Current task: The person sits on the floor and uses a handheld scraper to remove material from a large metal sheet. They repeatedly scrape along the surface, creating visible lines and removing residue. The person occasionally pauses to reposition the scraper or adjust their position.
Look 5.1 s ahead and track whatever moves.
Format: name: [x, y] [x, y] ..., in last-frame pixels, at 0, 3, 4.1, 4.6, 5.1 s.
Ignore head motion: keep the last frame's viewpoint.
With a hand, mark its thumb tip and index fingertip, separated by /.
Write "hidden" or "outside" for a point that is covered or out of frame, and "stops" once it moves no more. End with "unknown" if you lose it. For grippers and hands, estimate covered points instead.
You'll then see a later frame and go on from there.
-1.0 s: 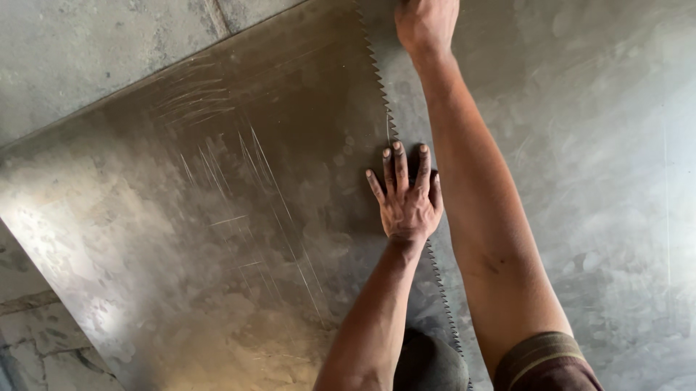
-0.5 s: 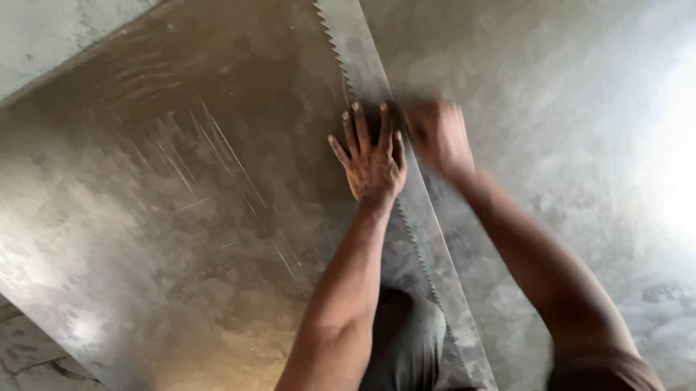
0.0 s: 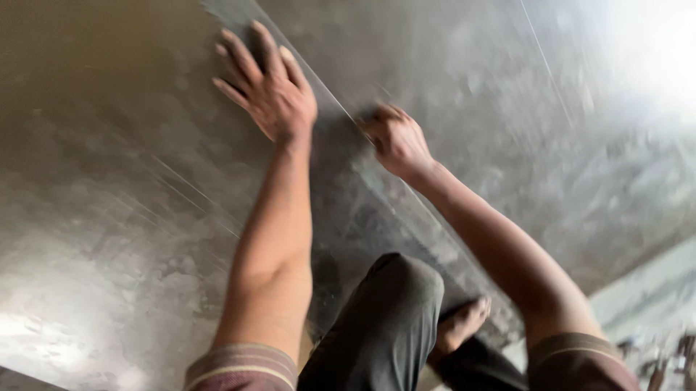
long toothed steel saw blade: [332, 125] [378, 193] [361, 204] [354, 196] [380, 226]
right hand: [383, 140]/[361, 127] [503, 333]/[534, 332] [487, 344]/[519, 343] [488, 346]/[517, 342] [486, 342]/[514, 340]

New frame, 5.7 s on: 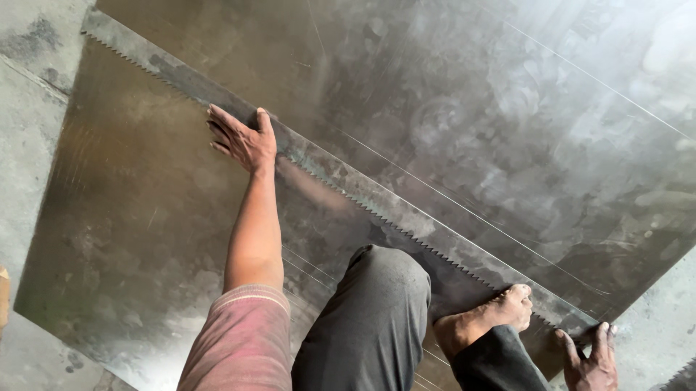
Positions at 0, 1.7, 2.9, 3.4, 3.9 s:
long toothed steel saw blade: [343, 179] [340, 179] [274, 139] [267, 135] [269, 137]
right hand: [556, 329]/[606, 321] [570, 341]/[613, 326] [171, 9]/outside unknown

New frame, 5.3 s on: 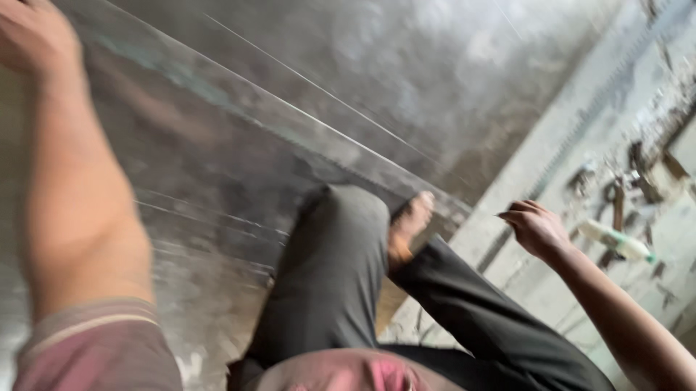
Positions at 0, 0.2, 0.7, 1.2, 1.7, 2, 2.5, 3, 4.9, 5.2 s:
long toothed steel saw blade: hidden [236, 93] [275, 126] [278, 122] [252, 108] [234, 97] [255, 108] [269, 120] [585, 81] [605, 91]
small thin metal scraper: [505, 215] [531, 255] [385, 163] [481, 190] [327, 91] [257, 85] [403, 172] [504, 216] hidden hidden
right hand: [515, 223]/[502, 218] [533, 260]/[527, 254] [403, 174]/[397, 164] [485, 201]/[479, 193] [339, 102]/[330, 95] [271, 98]/[262, 95] [417, 185]/[405, 173] [510, 223]/[503, 218] [456, 247]/[471, 254] [467, 251]/[479, 257]

